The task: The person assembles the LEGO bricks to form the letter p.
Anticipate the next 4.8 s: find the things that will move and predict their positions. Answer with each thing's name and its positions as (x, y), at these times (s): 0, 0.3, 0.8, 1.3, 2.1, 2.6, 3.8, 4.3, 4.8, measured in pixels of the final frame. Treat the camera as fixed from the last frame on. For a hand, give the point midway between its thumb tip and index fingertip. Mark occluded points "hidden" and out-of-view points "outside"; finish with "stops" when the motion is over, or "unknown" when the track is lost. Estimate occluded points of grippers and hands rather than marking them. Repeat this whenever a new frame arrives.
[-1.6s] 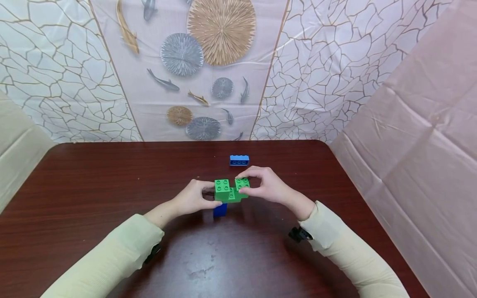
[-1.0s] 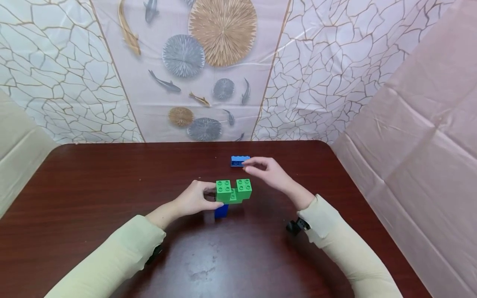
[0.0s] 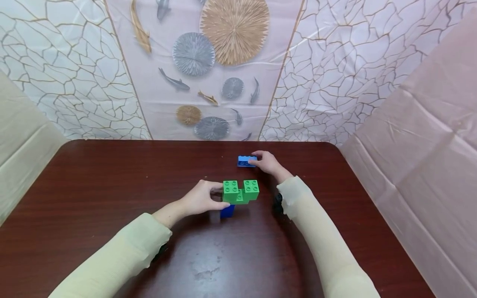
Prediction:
light blue 2x4 LEGO brick: (247, 161) (248, 162) (251, 155) (254, 155) (258, 153) (252, 163) (240, 183) stops
right hand: (255, 157) (256, 160) (259, 158) (262, 156) (262, 152) (255, 161) (243, 183) (235, 180) (234, 183)

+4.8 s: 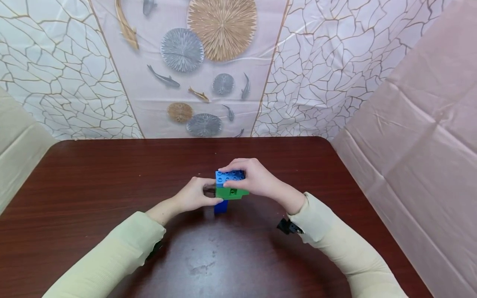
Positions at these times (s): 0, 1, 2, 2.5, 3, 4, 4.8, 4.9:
left hand: (230, 193) (230, 193) (231, 192) (230, 193) (230, 193) (227, 202) stops
right hand: (226, 178) (226, 179) (242, 179) (226, 178) (226, 179) (243, 180) (238, 180) (237, 180)

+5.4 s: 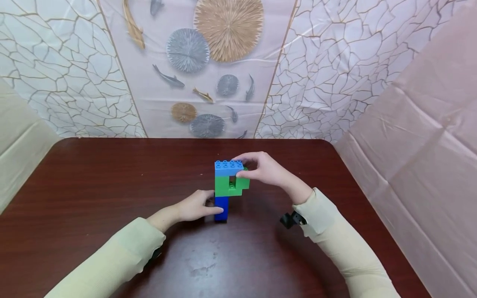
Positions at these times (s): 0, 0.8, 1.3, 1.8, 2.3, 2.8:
light blue 2x4 LEGO brick: (229, 168) (235, 149) (231, 150) (229, 155) (227, 161) (228, 162)
green and dark blue LEGO assembly: (226, 193) (229, 177) (229, 173) (228, 175) (226, 180) (227, 180)
left hand: (230, 202) (227, 190) (230, 188) (228, 190) (227, 194) (227, 195)
right hand: (239, 168) (246, 149) (246, 150) (244, 156) (243, 161) (242, 163)

